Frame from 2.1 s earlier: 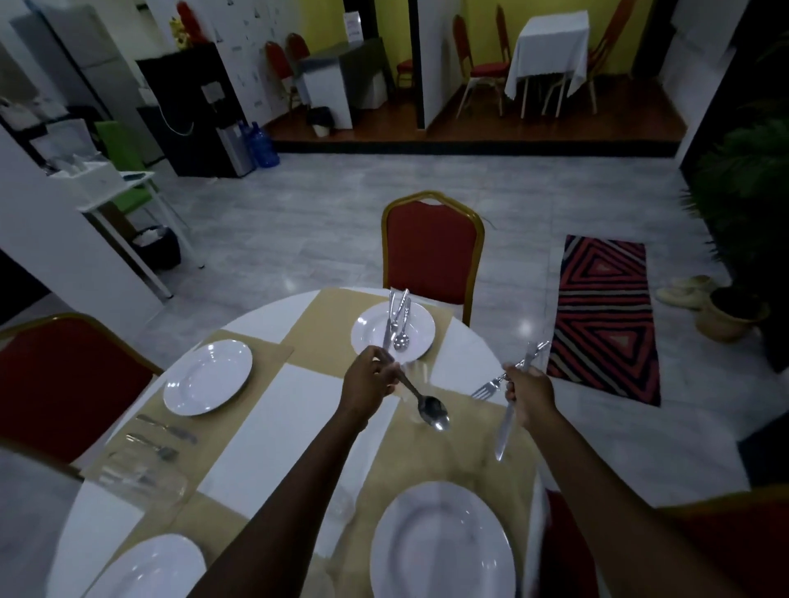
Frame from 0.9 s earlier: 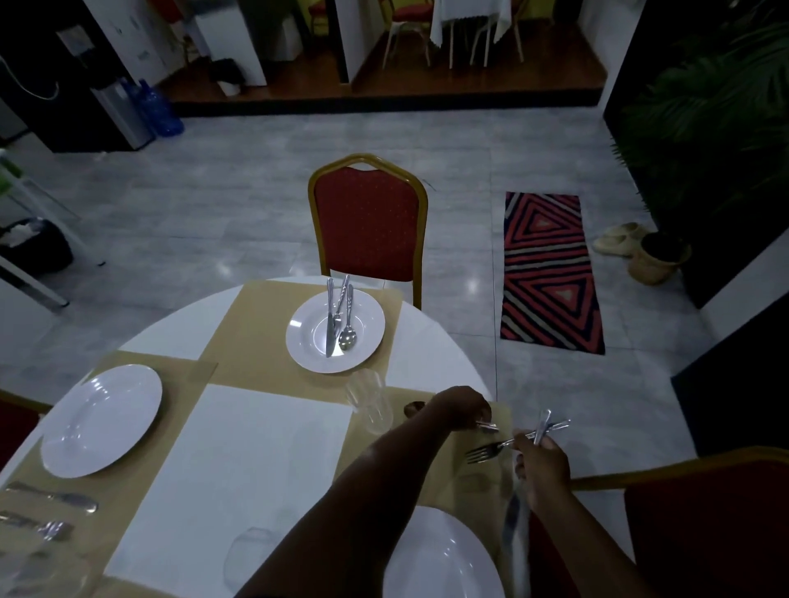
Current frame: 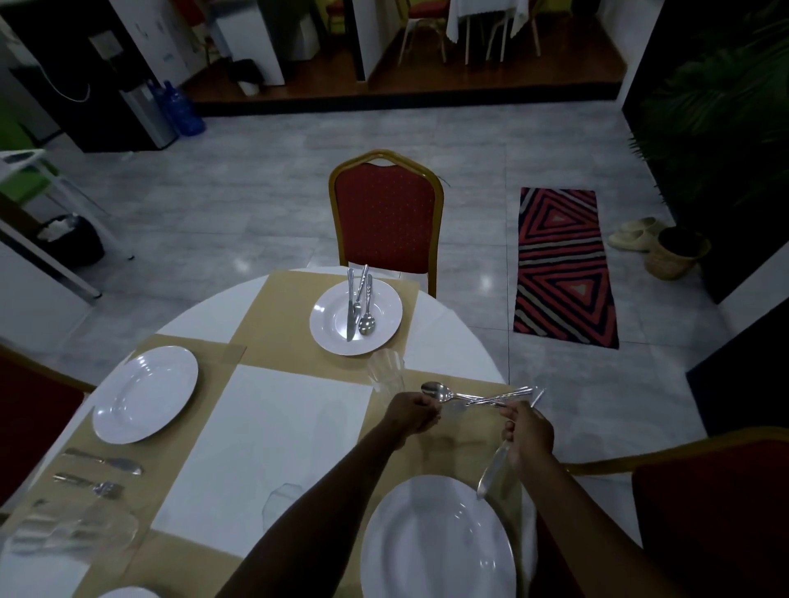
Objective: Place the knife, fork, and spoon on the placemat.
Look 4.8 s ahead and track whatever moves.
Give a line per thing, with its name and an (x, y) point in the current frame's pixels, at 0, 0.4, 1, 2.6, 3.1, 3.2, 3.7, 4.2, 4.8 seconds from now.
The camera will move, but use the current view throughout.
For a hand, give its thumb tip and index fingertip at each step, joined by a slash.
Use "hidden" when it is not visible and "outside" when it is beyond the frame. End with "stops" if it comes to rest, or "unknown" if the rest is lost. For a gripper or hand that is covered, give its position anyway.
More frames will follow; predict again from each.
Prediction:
silver fork: (481, 401) (464, 421) (463, 421) (463, 421) (463, 421) (463, 421) (463, 421) (463, 429) (452, 433)
silver table knife: (508, 444) (533, 436) (489, 433) (454, 458) stops
left hand: (438, 412)/(439, 413) (421, 419)/(425, 424) (434, 443)/(435, 441) (398, 468)/(410, 452) (398, 473)/(411, 444) (397, 472)/(410, 443) (400, 453)/(414, 433) (412, 444)/(423, 418) (406, 444)/(418, 414)
right hand: (514, 406)/(505, 407) (549, 415)/(529, 417) (521, 420)/(516, 425) (504, 491)/(490, 460) (505, 504)/(499, 487) (507, 506)/(495, 481) (510, 494)/(494, 455) (493, 478)/(485, 457) (488, 459)/(478, 431)

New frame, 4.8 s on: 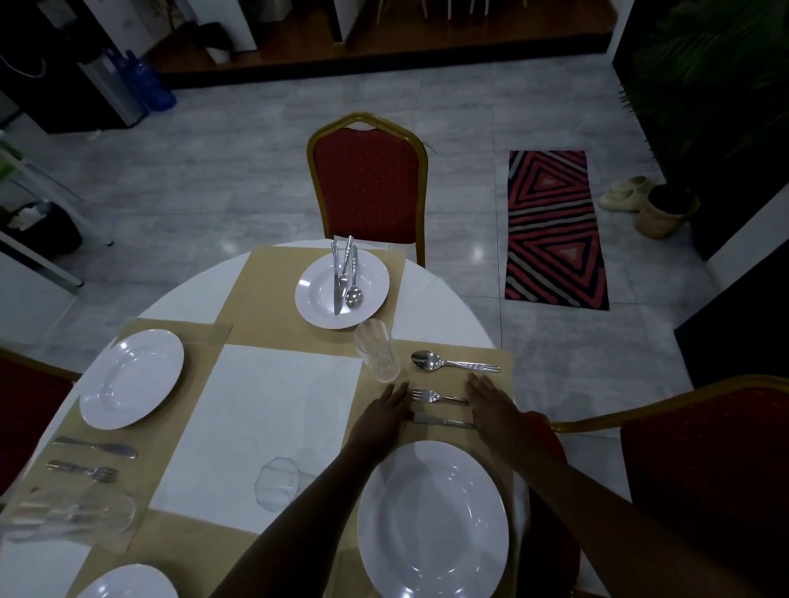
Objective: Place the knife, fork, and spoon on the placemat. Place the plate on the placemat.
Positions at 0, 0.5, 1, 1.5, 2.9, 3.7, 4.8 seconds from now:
left hand: (399, 413)/(409, 382) (401, 417)/(401, 389) (392, 406)/(379, 382) (392, 391)/(378, 384) (391, 414)/(378, 393) (412, 498)/(398, 470) outside
right hand: (480, 423)/(469, 396) (472, 414)/(467, 394) (457, 408)/(462, 383) (445, 397)/(459, 367) (446, 414)/(445, 396) (476, 463)/(471, 428) outside

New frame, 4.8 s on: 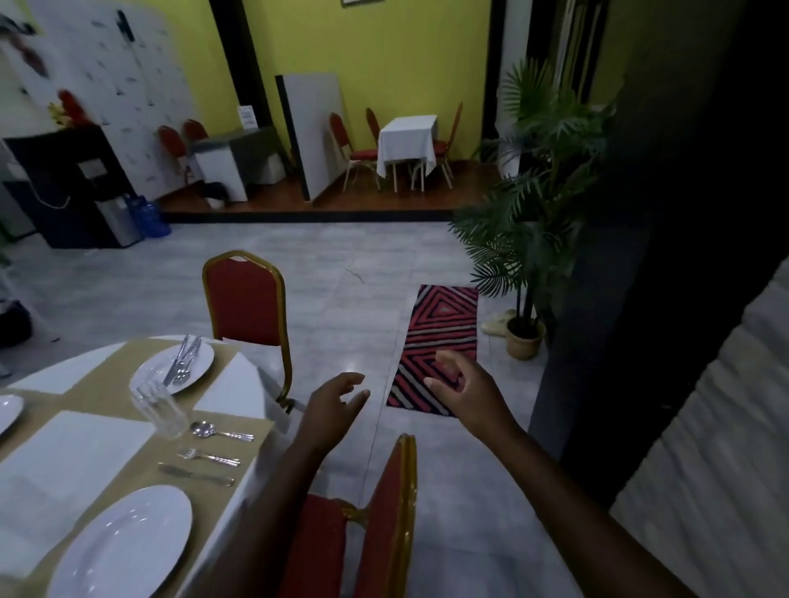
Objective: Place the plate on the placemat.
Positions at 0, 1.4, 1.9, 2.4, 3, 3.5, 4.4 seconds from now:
silver round spoon: (187, 365) (187, 365) (187, 365) (187, 365) (188, 367) (193, 367) (162, 363)
silver fork: (184, 359) (184, 359) (184, 359) (184, 359) (185, 364) (191, 364) (163, 361)
silver table knife: (175, 361) (175, 361) (175, 361) (175, 361) (180, 366) (187, 367) (158, 365)
left hand: (367, 392)/(362, 377) (300, 298)/(299, 293) (228, 325)/(226, 325) (195, 363)/(197, 368) (191, 376)/(192, 379) (200, 370)/(203, 376) (176, 357)/(166, 366)
right hand: (426, 377)/(434, 353) (308, 262)/(299, 257) (240, 298)/(226, 294) (200, 332)/(185, 333) (205, 347)/(194, 350) (188, 347)/(188, 354) (172, 349)/(175, 350)

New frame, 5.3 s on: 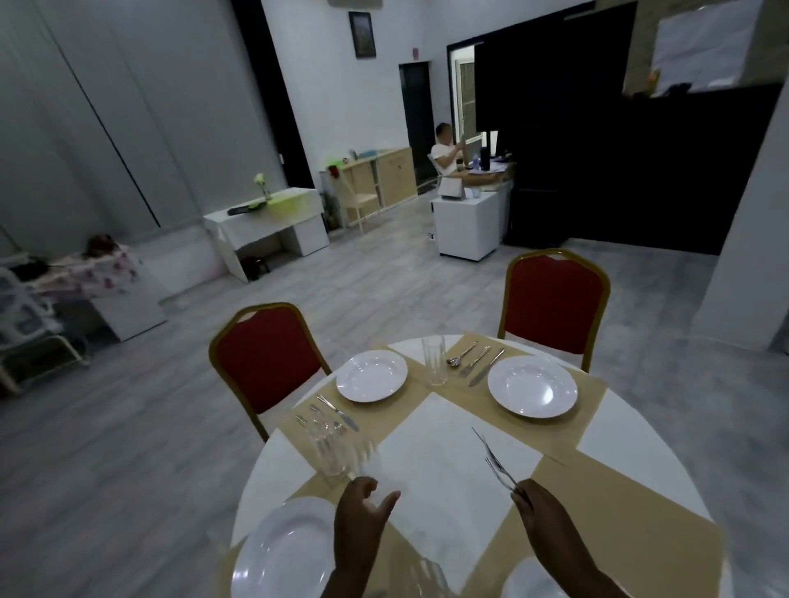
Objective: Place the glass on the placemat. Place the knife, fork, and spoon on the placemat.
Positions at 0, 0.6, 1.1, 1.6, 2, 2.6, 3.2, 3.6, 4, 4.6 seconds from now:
silver round spoon: (503, 476) (478, 473) (504, 465) (636, 471) (667, 494) (637, 513) (594, 534) (589, 545) (593, 547) (595, 548)
silver fork: (501, 469) (475, 463) (503, 455) (635, 466) (667, 490) (639, 509) (602, 536) (597, 548) (601, 549) (604, 551)
silver table knife: (496, 460) (473, 456) (499, 449) (628, 460) (659, 485) (629, 505) (595, 531) (585, 541) stops
clear drinking glass: (361, 461) (363, 463) (407, 432) (556, 433) (573, 448) stops
left hand: (400, 497)/(381, 489) (386, 478)/(352, 462) (424, 445)/(402, 431) (579, 449)/(549, 414) (595, 462)/(562, 433) (588, 478)/(548, 441) (554, 535)/(533, 508) (549, 539)/(532, 516) (555, 530)/(545, 520) (559, 525)/(560, 524)
right hand: (514, 496)/(520, 511) (487, 487)/(488, 499) (513, 481)/(515, 495) (643, 499)/(643, 512) (681, 519)/(687, 537) (655, 532)/(660, 543) (633, 570)/(627, 574) (621, 584)/(618, 570) (624, 565)/(618, 565) (626, 565)/(619, 564)

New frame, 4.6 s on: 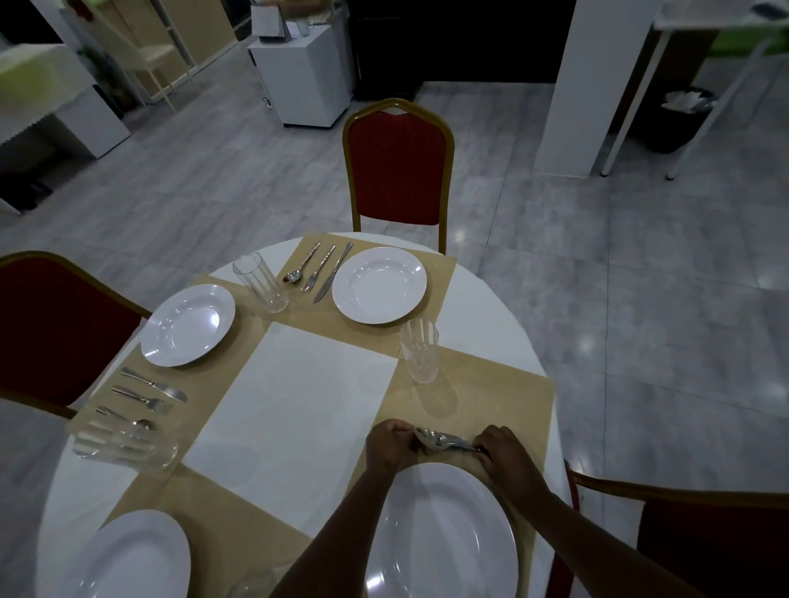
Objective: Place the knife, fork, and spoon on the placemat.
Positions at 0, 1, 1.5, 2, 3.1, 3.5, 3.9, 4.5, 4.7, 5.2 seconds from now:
silver round spoon: (451, 443) (476, 417) (475, 406) (484, 392) (493, 393) (490, 392) (477, 402) stops
silver fork: (459, 444) (482, 422) (482, 411) (484, 411) (474, 426) (477, 428) stops
silver table knife: (444, 438) (409, 417) (465, 449) (476, 453) stops
left hand: (416, 436)/(417, 434) (352, 409)/(351, 406) (409, 427)/(411, 427) (424, 428)/(424, 428) (438, 443)/(436, 434) (433, 419)/(432, 413) (436, 413)/(437, 414) (437, 413)/(435, 413) (433, 419)/(431, 418) (430, 435)/(426, 425)
right hand: (477, 449)/(472, 449) (506, 431)/(502, 432) (502, 422)/(497, 418) (509, 410)/(504, 406) (482, 429)/(473, 426) (522, 398)/(511, 391) (502, 408)/(487, 405) (488, 443)/(483, 434) (492, 441)/(484, 431) (503, 420)/(494, 409)

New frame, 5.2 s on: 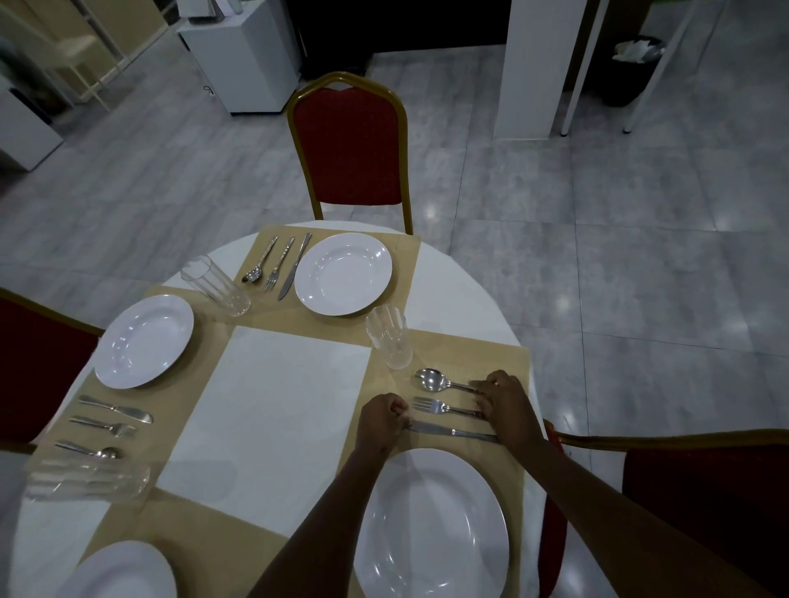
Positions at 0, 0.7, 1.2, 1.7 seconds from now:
left hand: (411, 422)/(405, 412) (404, 454)/(393, 463) (406, 456)/(397, 461) (401, 442)/(394, 447)
right hand: (481, 397)/(472, 386) (452, 472)/(462, 470) (457, 465)/(472, 465) (456, 459)/(467, 459)

